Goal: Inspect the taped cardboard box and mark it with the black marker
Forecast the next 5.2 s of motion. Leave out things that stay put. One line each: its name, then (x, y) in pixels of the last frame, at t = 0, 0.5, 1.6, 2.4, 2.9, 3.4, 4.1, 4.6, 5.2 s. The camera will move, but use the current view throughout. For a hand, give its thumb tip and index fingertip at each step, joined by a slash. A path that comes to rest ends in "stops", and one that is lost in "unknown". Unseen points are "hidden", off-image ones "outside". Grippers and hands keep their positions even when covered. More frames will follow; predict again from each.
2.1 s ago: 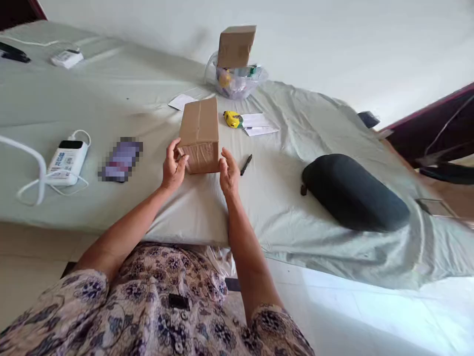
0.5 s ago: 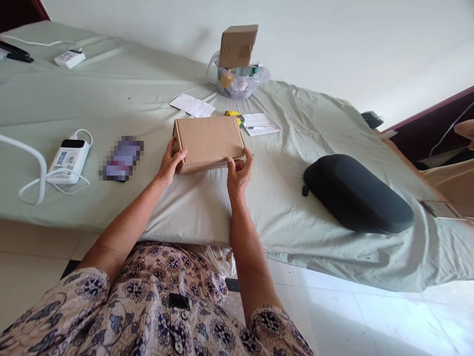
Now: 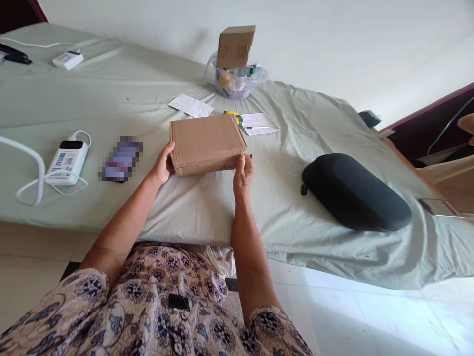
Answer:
taped brown cardboard box: (208, 144) (214, 143) (211, 140) (191, 142) (190, 142) (193, 141) (201, 142) (203, 138) (202, 135)
left hand: (172, 142)/(182, 144) (182, 155)/(185, 135) (198, 165)/(179, 134) (176, 146)/(154, 134) (197, 162)/(184, 139) (204, 173)/(196, 154) (202, 174)/(200, 155) (197, 170)/(198, 148) (183, 160)/(187, 142)
right hand: (243, 156)/(234, 156) (247, 155)/(237, 154) (221, 159)/(246, 145) (201, 172)/(208, 178) (200, 173)/(200, 182) (204, 169)/(206, 178) (236, 155)/(226, 162) (239, 155)/(235, 155) (231, 156)/(231, 148)

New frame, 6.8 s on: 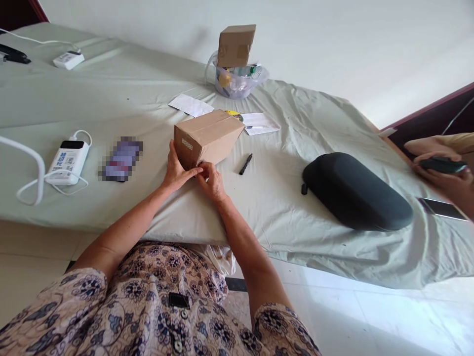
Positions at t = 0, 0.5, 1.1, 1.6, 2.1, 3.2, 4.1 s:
taped brown cardboard box: (207, 138) (204, 137) (208, 139) (219, 150) (211, 150) (210, 150) (212, 137)
right hand: (195, 172)/(198, 168) (190, 175)/(200, 163) (239, 157)/(241, 154) (264, 155)/(250, 164) (250, 155)/(240, 158) (226, 158)/(237, 151) (207, 167)/(200, 157)

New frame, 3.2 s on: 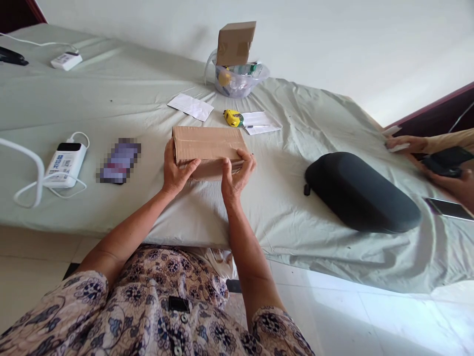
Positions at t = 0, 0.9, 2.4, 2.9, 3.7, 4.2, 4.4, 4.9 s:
taped brown cardboard box: (210, 151) (212, 138) (199, 135) (197, 134) (200, 140) (205, 140) (211, 143) (213, 147)
left hand: (198, 161)/(177, 136) (202, 168)/(203, 152) (185, 157)/(181, 144) (175, 149)/(170, 142) (184, 149)/(166, 142) (190, 151)/(171, 142) (194, 155)/(178, 141) (189, 153)/(181, 141)
right hand: (226, 160)/(237, 152) (207, 169)/(199, 158) (222, 160)/(220, 157) (223, 160)/(222, 154) (189, 174)/(200, 152) (189, 174)/(190, 160) (192, 173)/(199, 162) (243, 156)/(249, 150)

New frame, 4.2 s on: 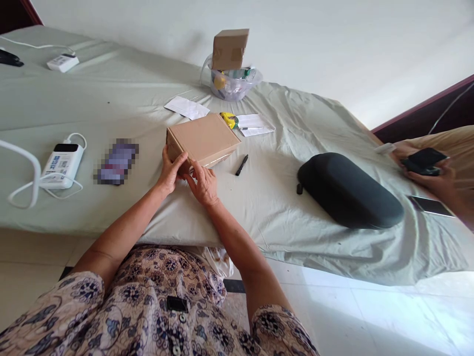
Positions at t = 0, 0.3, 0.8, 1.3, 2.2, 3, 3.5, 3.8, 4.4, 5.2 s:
taped brown cardboard box: (201, 141) (207, 144) (209, 148) (199, 139) (200, 140) (209, 145) (207, 148) (199, 148) (187, 142) (182, 140)
left hand: (187, 152)/(168, 143) (190, 155)/(175, 142) (186, 154)/(177, 142) (196, 166)/(166, 132) (181, 155)/(167, 131) (184, 169)/(172, 129) (182, 166)/(174, 130) (177, 153)/(169, 129) (180, 152)/(157, 127) (214, 154)/(211, 147)
right hand: (185, 174)/(187, 160) (189, 173)/(196, 163) (238, 156)/(243, 151) (218, 160)/(224, 149) (218, 159)/(235, 145) (248, 156)/(239, 165) unknown

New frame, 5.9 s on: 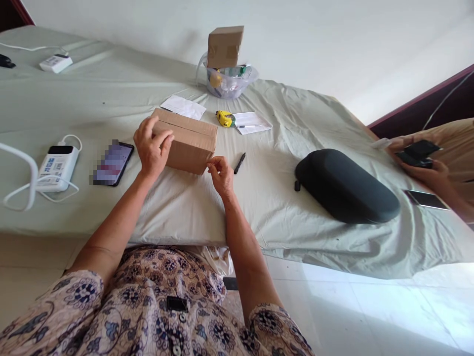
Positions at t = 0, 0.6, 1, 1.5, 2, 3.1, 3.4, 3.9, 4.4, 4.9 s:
taped brown cardboard box: (183, 141) (197, 143) (187, 136) (187, 132) (205, 130) (214, 135) (214, 135) (208, 138) (213, 133) (213, 133)
left hand: (174, 137)/(171, 134) (168, 146)/(167, 141) (165, 146)/(162, 131) (184, 132)/(182, 115) (212, 136)/(222, 120) (190, 147)/(189, 139) (188, 154)/(187, 149) (182, 149)/(183, 149) (177, 153)/(192, 142) (183, 153)/(191, 138)
right hand: (208, 163)/(210, 165) (225, 159)/(227, 162) (213, 162)/(217, 161) (214, 159)/(214, 168) (234, 155)/(244, 146) (223, 156)/(227, 157) (224, 157)/(227, 159) (220, 159)/(219, 154) (223, 166)/(217, 149) (235, 156)/(223, 147)

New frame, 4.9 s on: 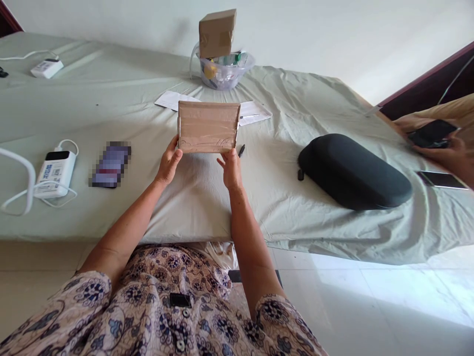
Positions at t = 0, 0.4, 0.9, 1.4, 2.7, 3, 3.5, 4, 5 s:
taped brown cardboard box: (208, 128) (206, 128) (204, 137) (202, 138) (189, 132) stops
black marker: (241, 151) (241, 151) (241, 151) (241, 151) (241, 147) (226, 157) (240, 161) (244, 160) (229, 155)
left hand: (178, 150)/(186, 135) (176, 151)/(182, 132) (188, 153)/(181, 131) (186, 151)/(179, 131) (174, 145)/(170, 131) (174, 145)/(170, 131) (174, 144)/(172, 131) (175, 144)/(171, 131) (169, 152)/(162, 139)
right hand: (232, 149)/(221, 140) (225, 149)/(219, 140) (220, 149)/(217, 140) (217, 150)/(214, 142) (249, 159)/(243, 147) (226, 162)/(222, 160) (246, 157)/(238, 163) (257, 156)/(243, 156) (226, 161)/(227, 155)

